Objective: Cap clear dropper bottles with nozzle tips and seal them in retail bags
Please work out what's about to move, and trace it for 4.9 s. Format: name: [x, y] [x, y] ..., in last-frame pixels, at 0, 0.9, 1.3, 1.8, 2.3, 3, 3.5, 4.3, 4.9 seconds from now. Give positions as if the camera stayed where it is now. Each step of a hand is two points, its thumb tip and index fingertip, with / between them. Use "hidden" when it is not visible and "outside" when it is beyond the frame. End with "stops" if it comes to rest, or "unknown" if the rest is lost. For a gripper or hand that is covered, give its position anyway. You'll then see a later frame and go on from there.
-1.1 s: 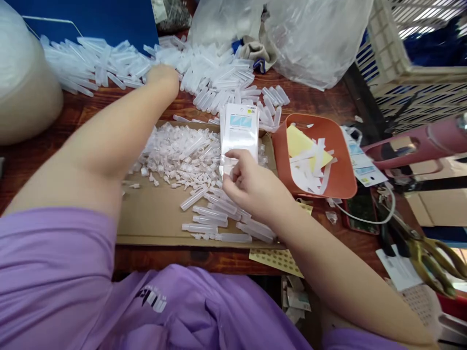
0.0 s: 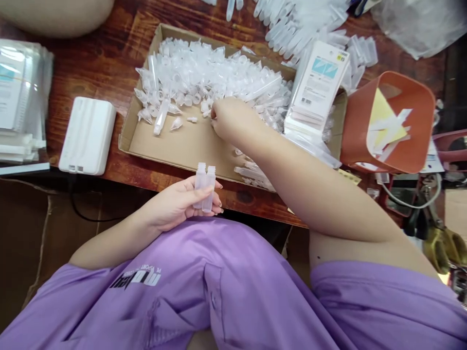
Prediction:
clear dropper bottle: [200, 184] [217, 193] [213, 196] [204, 182] [209, 190] [217, 209] [189, 188] [224, 201] [230, 206]
clear dropper bottle: [209, 190] [227, 197] [219, 200] [211, 194] [215, 204] [221, 221] [199, 194] [233, 214] [237, 217]
white nozzle tip: hidden [241, 181] [230, 188] [222, 168] [231, 180] [241, 205] [205, 167] hidden hidden
white nozzle tip: hidden [210, 122] [210, 122] [210, 122] [223, 161] [226, 198] [189, 164] [237, 185] [247, 193]
clear pointed cap: [177, 123] [177, 123] [177, 123] [177, 123] [177, 123] [177, 123] [198, 143] [253, 191] [256, 204]
left hand: [218, 187]/[217, 186] [236, 203]/[230, 206] [234, 205]/[224, 208] [220, 189]/[225, 189] [228, 200]/[230, 202] [239, 216]/[237, 225] [202, 183]/[214, 188] [247, 211]/[241, 219] [252, 220]/[238, 230]
right hand: [218, 119]/[212, 120] [239, 180]/[239, 180] [231, 188]/[228, 190] [216, 123]/[213, 119] [226, 157]/[216, 159] [232, 193]/[227, 200] [174, 126]/[173, 128] [253, 196]/[250, 188] [257, 207]/[251, 207]

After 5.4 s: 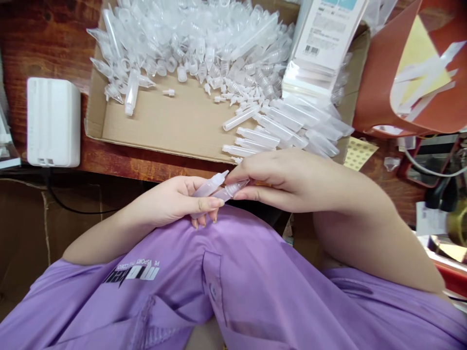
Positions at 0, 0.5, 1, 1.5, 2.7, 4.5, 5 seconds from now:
clear dropper bottle: [208, 188] [194, 174] [198, 177] [199, 178] [225, 210] [219, 170] [266, 156]
clear dropper bottle: [218, 197] [214, 190] [211, 183] [209, 187] [236, 221] [237, 171] [281, 160]
white nozzle tip: [225, 174] [214, 166] [212, 160] [213, 160] hidden hidden hidden
clear pointed cap: [236, 186] [230, 178] [224, 170] [224, 171] [257, 216] [241, 142] [295, 138]
clear pointed cap: hidden hidden hidden [196, 65] [244, 201] [217, 138] [277, 135]
retail bag with printed card: [326, 23] [326, 23] [326, 23] [326, 23] [326, 23] [326, 23] [338, 7]
left hand: [228, 202]/[216, 212] [210, 181]/[207, 179] [221, 189]/[207, 205] [222, 190]/[209, 202] [256, 229]/[228, 234] [208, 107]/[215, 122] [345, 4]/outside
right hand: [230, 191]/[225, 191] [211, 168]/[212, 172] [191, 62]/[184, 59] [194, 64]/[198, 63] [249, 201]/[241, 200] [210, 200]/[212, 210] [253, 176]/[238, 182]

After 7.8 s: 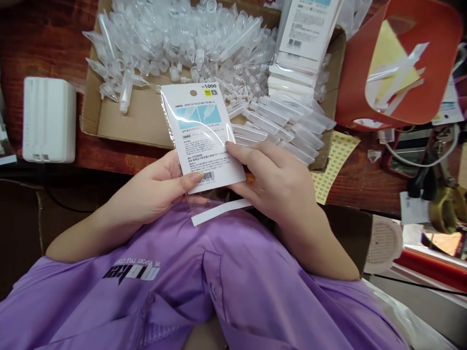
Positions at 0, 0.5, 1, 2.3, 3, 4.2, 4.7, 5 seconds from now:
retail bag with printed card: [202, 136] [190, 139] [194, 152] [197, 120] [216, 132] [230, 145] [229, 147] [223, 146]
white adhesive liner strip: [221, 210] [203, 205] [203, 212] hidden hidden [385, 72] [394, 68] hidden
left hand: [211, 170]/[216, 150] [199, 166]/[201, 150] [203, 180]/[204, 161] [204, 167]/[215, 149] [207, 170]/[218, 157] [219, 180]/[215, 168] [217, 181]/[213, 170] [213, 185]/[215, 170]
right hand: [221, 176]/[220, 145] [218, 171]/[211, 152] [210, 189]/[215, 160] [200, 199]/[194, 198] unknown

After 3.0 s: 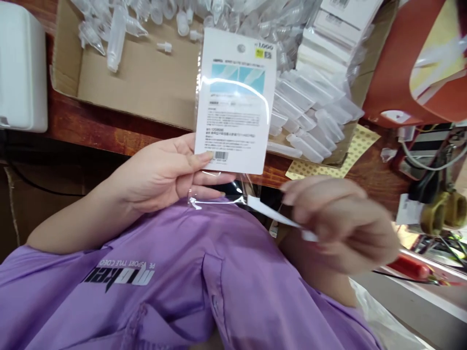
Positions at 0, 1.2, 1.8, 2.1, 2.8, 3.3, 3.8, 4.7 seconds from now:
retail bag with printed card: [235, 101] [233, 125] [233, 126] [234, 124] [232, 118] [225, 121] [234, 119] [233, 123]
white adhesive liner strip: hidden [430, 52] [445, 47] hidden hidden hidden hidden hidden
left hand: [217, 153]/[231, 137] [229, 166]/[223, 152] [225, 167]/[221, 154] [220, 172]/[223, 155] [217, 169]/[218, 158] [215, 166]/[221, 157] [216, 172]/[222, 167] [208, 170]/[216, 158]

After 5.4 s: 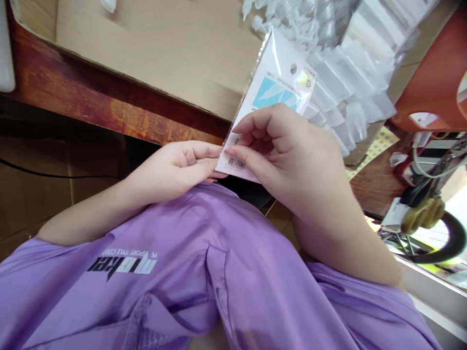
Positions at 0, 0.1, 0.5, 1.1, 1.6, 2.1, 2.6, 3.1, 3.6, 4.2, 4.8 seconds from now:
retail bag with printed card: [270, 102] [271, 102] [272, 100] [274, 108] [260, 110] [250, 118] [246, 129] [242, 136] [268, 158] [300, 163] [326, 172]
left hand: [229, 162]/[239, 160] [228, 162]/[239, 159] [227, 160]/[241, 159] [231, 158]/[232, 150] [239, 174]/[233, 161] [235, 188]/[232, 179] [239, 182]/[238, 169] [226, 195]/[233, 188] [236, 199]/[240, 181] [267, 199]/[271, 175] [277, 226]/[300, 196]
right hand: [232, 148]/[233, 137] [231, 147]/[235, 136] [232, 146]/[235, 135] [298, 176]/[308, 165] [269, 184]/[278, 181] [271, 181]/[270, 182] [268, 183]/[264, 188] [271, 206]/[269, 198] [292, 202]/[284, 202] [302, 208]/[300, 209] [320, 230]/[312, 228]

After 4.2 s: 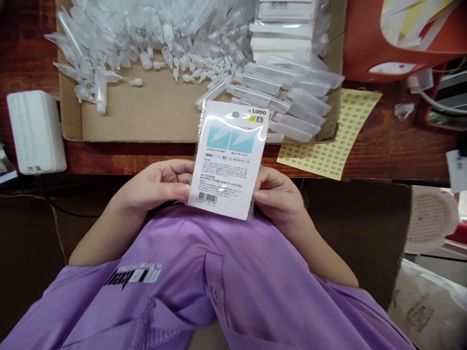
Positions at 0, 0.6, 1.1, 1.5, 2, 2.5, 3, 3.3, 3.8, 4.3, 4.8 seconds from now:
retail bag with printed card: [228, 160] [248, 161] [294, 181] hidden hidden hidden hidden hidden hidden hidden hidden
clear dropper bottle: hidden hidden hidden hidden hidden hidden outside [203, 130] [179, 155] [161, 160] [173, 165]
clear dropper bottle: [261, 138] [261, 138] [261, 138] [261, 138] [241, 126] [217, 113] [263, 100] [224, 138] [196, 155] [180, 157] [195, 169]
left hand: [197, 193]/[212, 175] [212, 211]/[232, 184] [232, 205]/[266, 190] [194, 158]/[205, 150] outside outside outside [225, 107]/[226, 123] [194, 152]/[205, 150] [170, 154]/[186, 149] [190, 167]/[203, 167]
right hand: [252, 195]/[254, 196] [268, 210]/[268, 211] [360, 226]/[349, 232] unknown

